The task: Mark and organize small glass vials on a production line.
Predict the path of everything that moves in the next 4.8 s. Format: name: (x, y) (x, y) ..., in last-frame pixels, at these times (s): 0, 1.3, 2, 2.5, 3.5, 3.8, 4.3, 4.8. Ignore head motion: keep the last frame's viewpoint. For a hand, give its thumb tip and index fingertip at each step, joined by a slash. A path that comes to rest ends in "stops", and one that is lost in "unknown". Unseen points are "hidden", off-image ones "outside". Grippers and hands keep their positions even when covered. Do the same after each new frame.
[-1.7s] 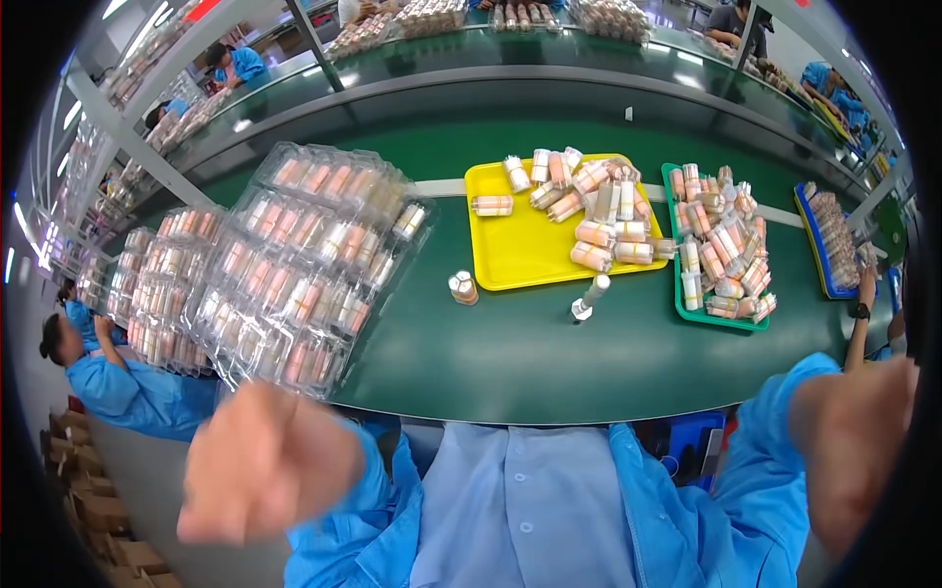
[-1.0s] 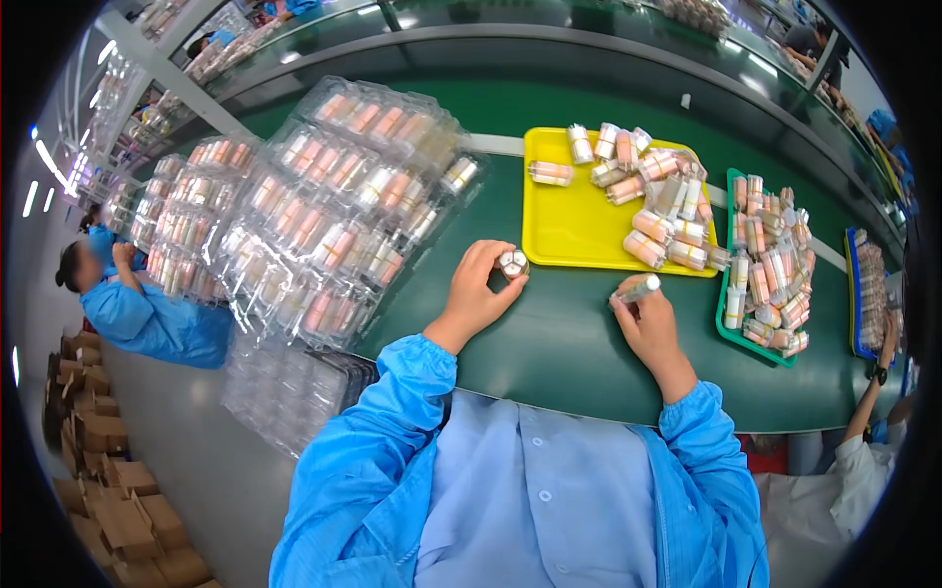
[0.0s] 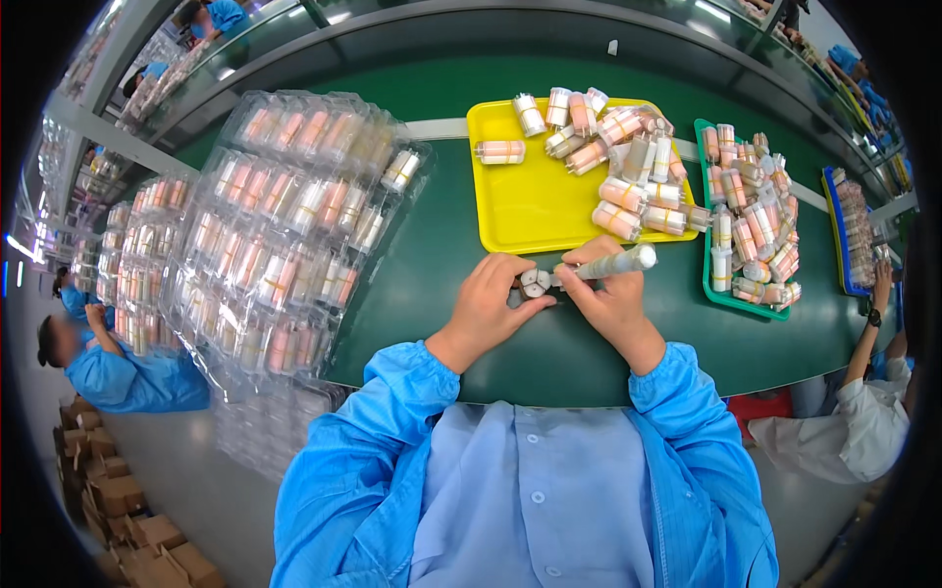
grey pen-like applicator with white end: (606, 266) (589, 273) (595, 266) (637, 250) (569, 290) (605, 275) (625, 267) (600, 280)
banded bundle of pink and white vials: (533, 284) (538, 291) (537, 294) (531, 286) (359, 143) stops
banded bundle of pink vials: (500, 151) (500, 151) (500, 151) (500, 151) (514, 167) (525, 207) (568, 288) (566, 290)
left hand: (548, 300)/(531, 269) (539, 305)/(536, 260) (539, 314)/(537, 258) (542, 304)/(527, 271) (504, 178)/(509, 152) (525, 222)/(512, 192) (572, 306)/(568, 273) (571, 300)/(567, 271)
right hand: (557, 270)/(570, 260) (550, 276)/(564, 267) (552, 279)/(563, 267) (587, 257)/(588, 249) (541, 297)/(549, 284) (567, 277)/(574, 267) (585, 265)/(597, 262) (577, 273)/(589, 275)

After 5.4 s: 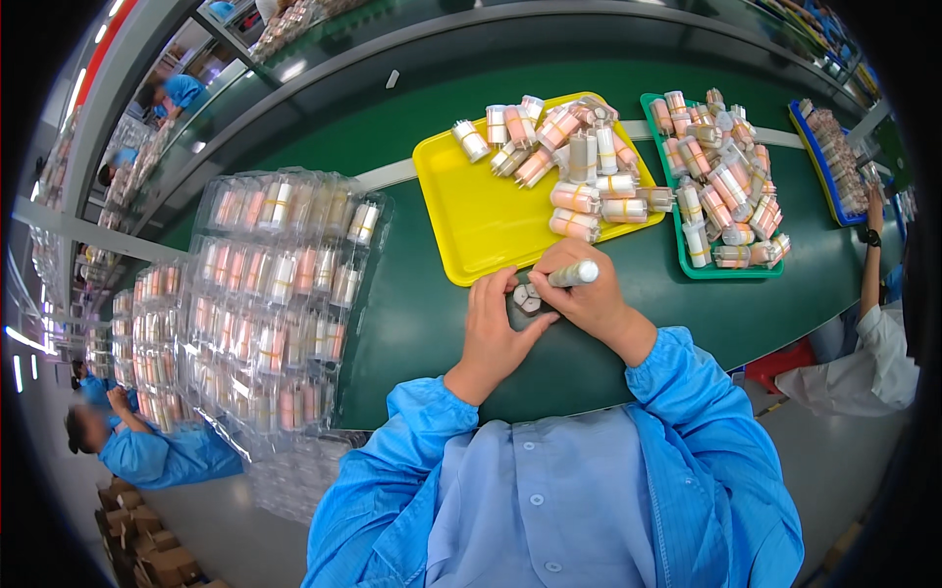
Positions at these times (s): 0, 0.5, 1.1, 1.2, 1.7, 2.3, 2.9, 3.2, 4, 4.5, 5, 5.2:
grey pen-like applicator with white end: (568, 275) (586, 264) (595, 255) (623, 245) (587, 262) (556, 296) (608, 261) (588, 267) (587, 277) (591, 277) (640, 251) (678, 219)
banded bundle of white vials: (471, 141) (471, 141) (471, 141) (471, 141) (471, 141) (480, 142) (536, 296) (540, 297) (543, 300) (543, 302) (511, 303) (423, 281)
left hand: (540, 311)/(513, 267) (531, 315)/(516, 267) (542, 308)/(518, 285) (536, 309)/(514, 283) (250, 206)/(221, 181) (477, 136)/(467, 126) (548, 309)/(538, 281) (552, 310)/(535, 273) (552, 310)/(528, 266) (541, 315)/(534, 269) (523, 311)/(494, 278) (436, 287)/(401, 261)
right hand: (532, 277)/(544, 273) (535, 276)/(546, 266) (548, 272)/(551, 261) (573, 249)/(577, 240) (546, 270)/(552, 260) (526, 293)/(535, 278) (560, 268)/(569, 262) (548, 274)/(559, 271) (546, 278)/(554, 276) (546, 279)/(553, 276) (578, 247)/(581, 249) (625, 209)/(627, 209)

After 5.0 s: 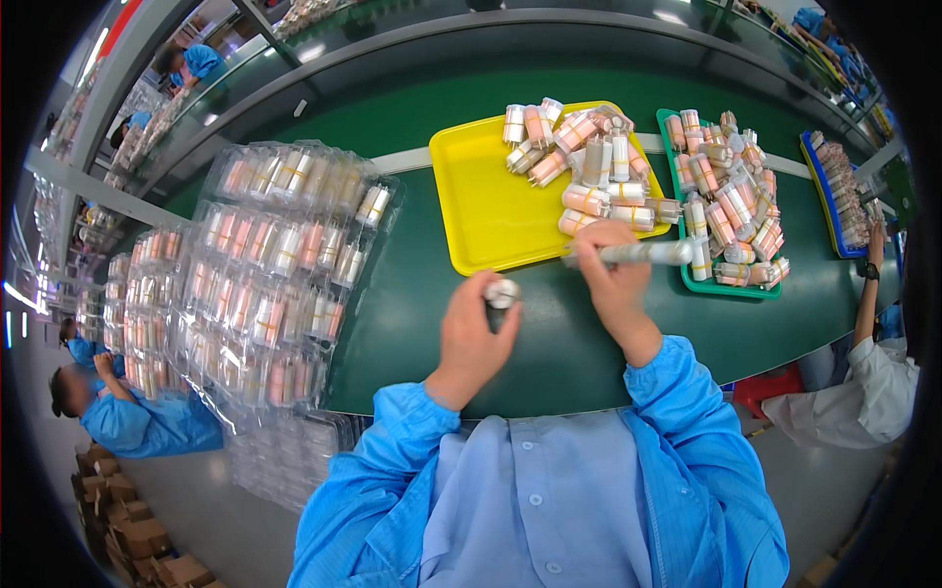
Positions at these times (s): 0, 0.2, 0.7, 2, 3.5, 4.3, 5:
grey pen-like applicator with white end: (637, 253) (678, 225) (687, 218) (593, 275) (582, 276) (611, 249) (614, 253)
banded bundle of white vials: (500, 295) (414, 265) (424, 259) stops
banded bundle of pink vials: (586, 200) (586, 200) hidden (533, 296) (532, 298) (422, 269) (413, 289)
left hand: (512, 305)/(485, 268) (426, 272)/(393, 243) (586, 218)/(620, 190) (540, 305)/(525, 262) (548, 308)/(521, 262) (439, 276)/(404, 245) (432, 265)/(388, 245)
right hand: (574, 243)/(577, 245) (626, 209)/(628, 210) (636, 201)/(639, 202) (547, 272)/(557, 273) (545, 272)/(553, 272) (570, 251)/(573, 254) (569, 254)/(577, 256)

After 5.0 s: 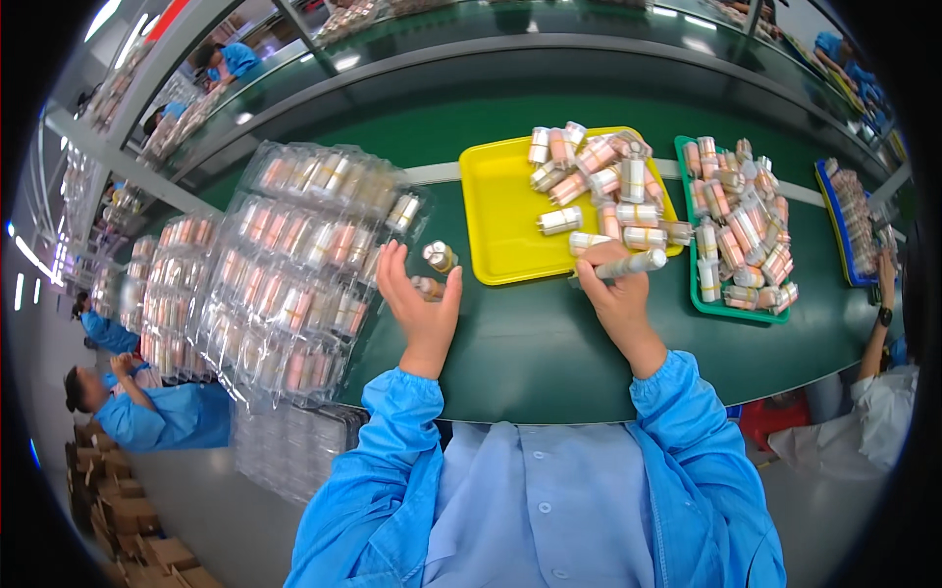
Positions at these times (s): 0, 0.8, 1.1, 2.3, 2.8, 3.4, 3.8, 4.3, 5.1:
grey pen-like applicator with white end: (623, 266) (633, 258) (626, 271) (624, 270) (605, 277) (593, 284) (630, 263) (623, 260) (626, 256)
banded bundle of white vials: (440, 257) (440, 257) (440, 257) (440, 257) (440, 257) (440, 257) (440, 257) (440, 257) (266, 195)
banded bundle of white vials: (559, 220) (553, 293) (568, 292) (562, 302) (557, 304) (551, 304) (495, 340) hidden hidden
left hand: (447, 268)/(407, 245) (556, 304)/(550, 275) (583, 302)/(574, 277) (566, 321)/(560, 269) (562, 314)/(548, 268) (567, 314)/(554, 271) (507, 337)/(499, 312) (444, 280)/(408, 251) (285, 192)/(266, 184)
right hand: (579, 265)/(587, 268) (587, 259)/(593, 258) (580, 266)/(590, 266) (577, 270)/(586, 271) (564, 277)/(578, 275) (559, 279)/(571, 278) (583, 264)/(590, 266) stops

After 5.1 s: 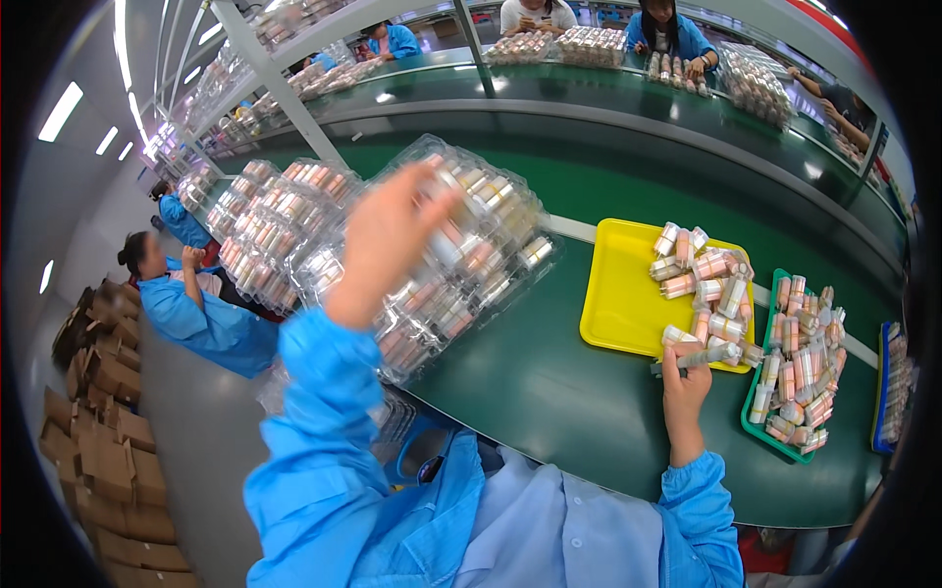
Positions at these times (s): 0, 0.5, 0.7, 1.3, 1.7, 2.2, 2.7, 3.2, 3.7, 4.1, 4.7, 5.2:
grey pen-like applicator with white end: (699, 357) (690, 367) (687, 373) (686, 372) (685, 372) (622, 391) (682, 381) (694, 373) (688, 370) (697, 367) (681, 371) (687, 371)
banded bundle of pale pink and white vials: (679, 338) (679, 338) (679, 338) (679, 338) (679, 338) (679, 338) (653, 326) (635, 373) stops
left hand: (457, 193)/(436, 178) (428, 167)/(427, 147) (437, 159)/(437, 140) (441, 132)/(433, 121) (426, 115)/(416, 123) (644, 226)/(641, 214) (655, 348)/(663, 313) (637, 391)/(642, 359) (638, 386)/(647, 356) (637, 384)/(644, 341) (635, 389)/(639, 338) (635, 394)/(647, 348)
right hand: (667, 351)/(671, 358) (660, 359)/(664, 366) (656, 362)/(662, 368) (656, 365)/(663, 368) (655, 365)/(660, 369) (614, 385)/(623, 385) (644, 368)/(654, 369) (658, 359)/(667, 363) (654, 357)/(664, 360) stops

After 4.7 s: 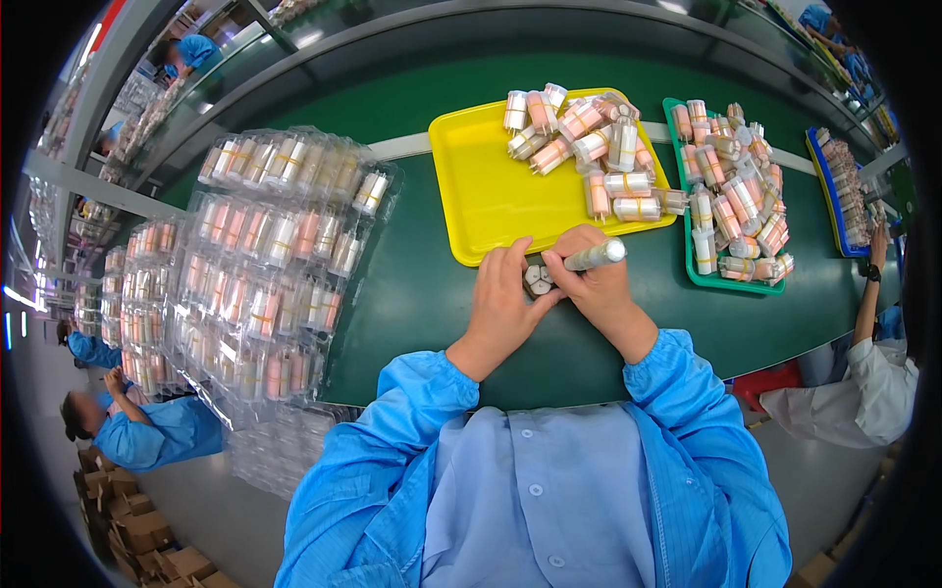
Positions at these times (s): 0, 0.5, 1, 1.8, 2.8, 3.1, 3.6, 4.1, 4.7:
grey pen-like applicator with white end: (590, 257) (597, 256) (632, 234) (608, 245) (601, 245) (591, 253) (600, 247) (616, 239) (633, 239)
banded bundle of pale pink and white vials: (539, 281) (538, 283) (421, 252) (402, 239) stops
banded bundle of pink and grey vials: (540, 112) (540, 112) (540, 112) (528, 102) (540, 276) (540, 271) (541, 274) (541, 274) (532, 281)
left hand: (547, 292)/(525, 238) (548, 299)/(538, 247) (433, 254)/(400, 226) (552, 120)/(526, 106) (544, 290)/(539, 237) (552, 285)/(529, 236) (554, 290)/(538, 239) (546, 294)/(538, 239) (543, 288)/(523, 244)
right hand: (546, 256)/(557, 255) (549, 258)/(558, 256) (577, 234)/(584, 236) (560, 244)/(570, 245) (556, 247)/(569, 247) (551, 247)/(564, 249) (554, 246)/(565, 245) (560, 243)/(570, 241) (579, 232)/(584, 234)

